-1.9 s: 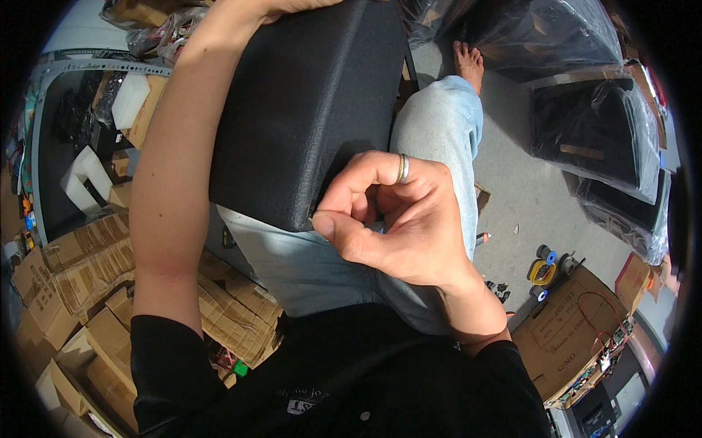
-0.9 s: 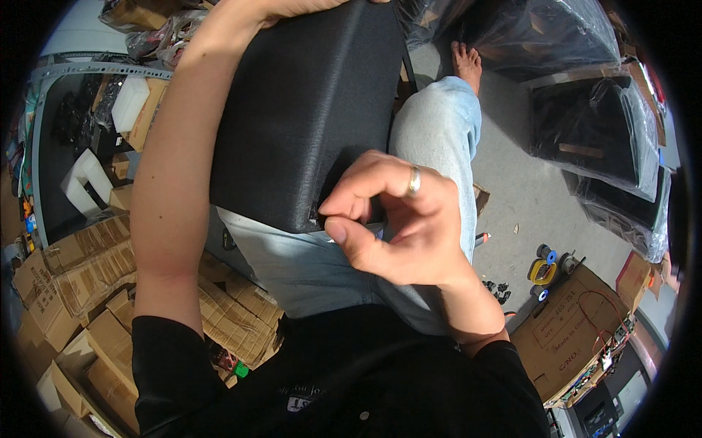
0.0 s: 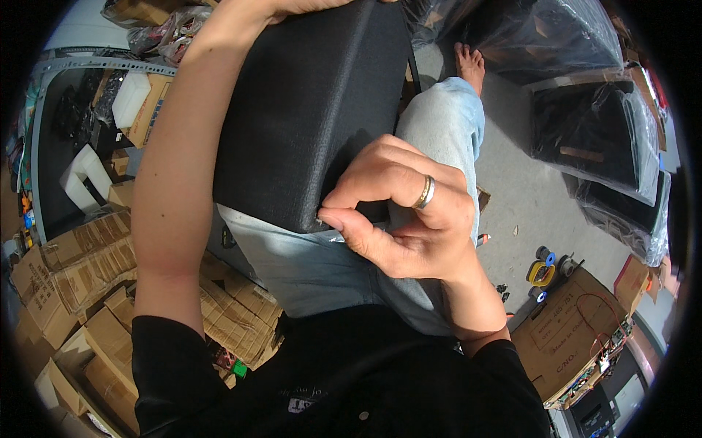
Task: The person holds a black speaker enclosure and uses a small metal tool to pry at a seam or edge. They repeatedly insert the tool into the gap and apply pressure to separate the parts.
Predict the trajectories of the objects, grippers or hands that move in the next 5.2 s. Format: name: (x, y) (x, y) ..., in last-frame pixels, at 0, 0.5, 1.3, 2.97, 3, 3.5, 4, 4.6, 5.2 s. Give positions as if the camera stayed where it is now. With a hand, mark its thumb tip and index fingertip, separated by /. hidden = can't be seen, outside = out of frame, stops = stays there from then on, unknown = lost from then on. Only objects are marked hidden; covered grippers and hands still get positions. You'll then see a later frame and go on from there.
right hand: (330, 216)/(340, 206) (337, 223)/(342, 212) (339, 213)/(345, 207) (339, 228)/(348, 219) (342, 227)/(351, 217) (341, 216)/(342, 217) (341, 217)/(343, 218) (342, 215)/(346, 212) (507, 181)/(501, 186)

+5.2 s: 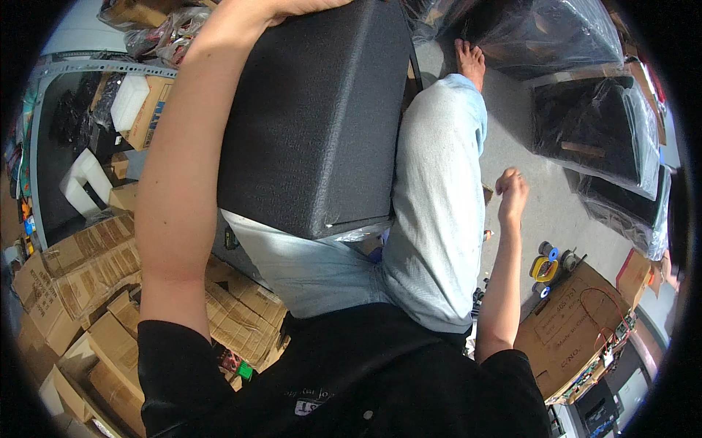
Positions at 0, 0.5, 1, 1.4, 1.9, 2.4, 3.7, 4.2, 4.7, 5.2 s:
black speaker enclosure: (318, 117) (320, 114) (320, 118) (325, 118) (324, 116) (322, 118) (330, 104) (287, 86) hidden hidden
right hand: (510, 177)/(504, 183) (493, 165)/(493, 159) (362, 240)/(357, 216) (365, 241)/(360, 221) (347, 217)/(345, 215) (352, 217)/(348, 215) (362, 226)/(362, 207) (489, 237)/(483, 238) (540, 336)/(540, 335) (536, 401)/(535, 401)

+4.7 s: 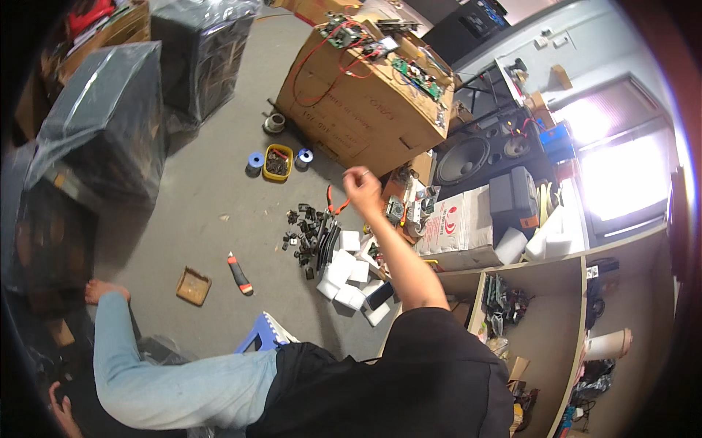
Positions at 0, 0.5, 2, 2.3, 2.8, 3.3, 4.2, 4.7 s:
black speaker enclosure: hidden hidden (121, 435) (132, 431) outside outside (136, 437) outside
metal tweezers: hidden (440, 132) (387, 145) (222, 363) outside (101, 368) (121, 326) (133, 305)
clear plastic bag: (162, 350) (162, 350) (162, 350) (162, 350) (150, 349) (137, 348) (194, 322) (169, 343)
right hand: (347, 175)/(346, 175) (450, 136)/(450, 137) (384, 188)/(378, 159) (231, 384)/(216, 378) outside (112, 375)/(110, 372) (168, 320)/(175, 313) (135, 316)/(136, 311)

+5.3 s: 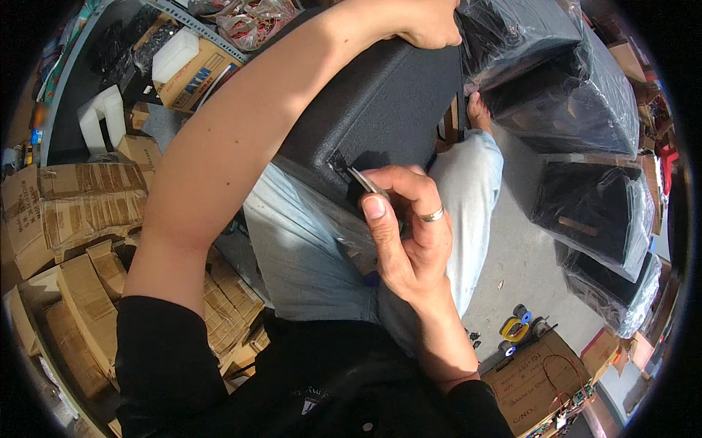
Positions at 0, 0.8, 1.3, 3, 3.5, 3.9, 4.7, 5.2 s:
black speaker enclosure: (371, 109) (371, 121) (370, 123) (369, 124) (370, 124) (349, 117) stops
metal tweezers: (371, 187) (355, 205) (345, 201) (356, 197) (375, 188) (377, 195) (406, 198) (450, 316)
small plastic scrap: hidden (326, 187) (326, 187) (335, 186) (348, 180) (350, 186) (348, 176) (392, 278)
left hand: (452, 31)/(442, 1) (455, 35)/(446, 6) (451, 33)/(447, 5) (449, 34)/(447, 4) (458, 36)/(453, 2) (375, 158)/(397, 116) (336, 184)/(329, 173) (387, 285)/(390, 278)
right hand: (365, 200)/(368, 175) (351, 213)/(359, 197) (344, 208)/(354, 197) (353, 203)/(362, 193) (370, 198)/(379, 187) (375, 202)/(385, 193) (399, 219)/(409, 195) (394, 290)/(398, 276)

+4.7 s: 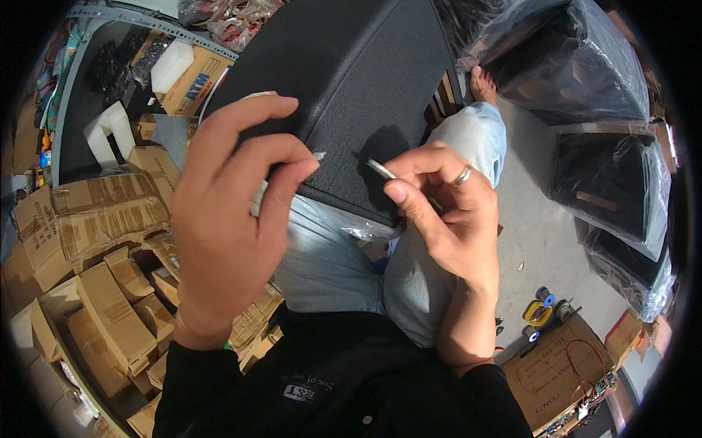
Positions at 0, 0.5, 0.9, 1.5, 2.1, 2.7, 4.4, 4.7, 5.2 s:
metal tweezers: (389, 175) (444, 303) (485, 242) (496, 222) (361, 192) (364, 167) (370, 178) (362, 192) (343, 203)
small plastic scrap: (318, 157) (378, 262) hidden hidden hidden hidden hidden hidden hidden
left hand: (304, 166)/(295, 156) (374, 270)/(377, 262) (301, 252)/(311, 227) (282, 190)/(263, 139) (291, 190)/(277, 146) (316, 170)/(282, 152) (315, 182)/(285, 162) (315, 199)/(285, 160) (319, 205)/(286, 159)
right hand: (384, 199)/(392, 172) (384, 275)/(382, 259) (520, 196)/(515, 195) (503, 220)/(504, 216) (351, 199)/(354, 184) (355, 178)/(350, 166) (366, 188)/(371, 173) (357, 197)/(355, 182) (344, 208)/(339, 193)

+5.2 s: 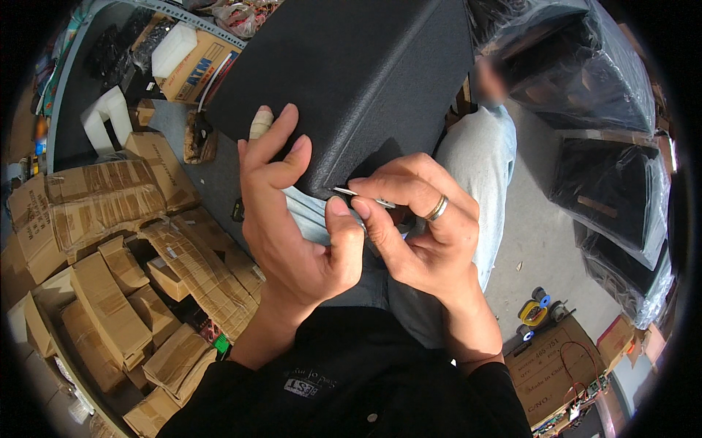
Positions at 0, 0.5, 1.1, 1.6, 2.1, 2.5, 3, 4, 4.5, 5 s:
black speaker enclosure: (349, 90) (350, 95) (352, 97) (350, 98) (350, 101) stops
metal tweezers: (365, 197) (351, 197) (350, 198) (371, 200) (367, 205) (363, 206) (361, 205) (363, 207) (348, 202) (344, 202)
right hand: (365, 202)/(363, 186) (370, 204)/(360, 188) (367, 203)/(361, 188) (366, 205)/(370, 192) (359, 208)/(367, 195) (356, 209)/(363, 197) (350, 207)/(359, 198) (360, 208)/(364, 202) (358, 210)/(366, 199) (352, 210)/(360, 199)

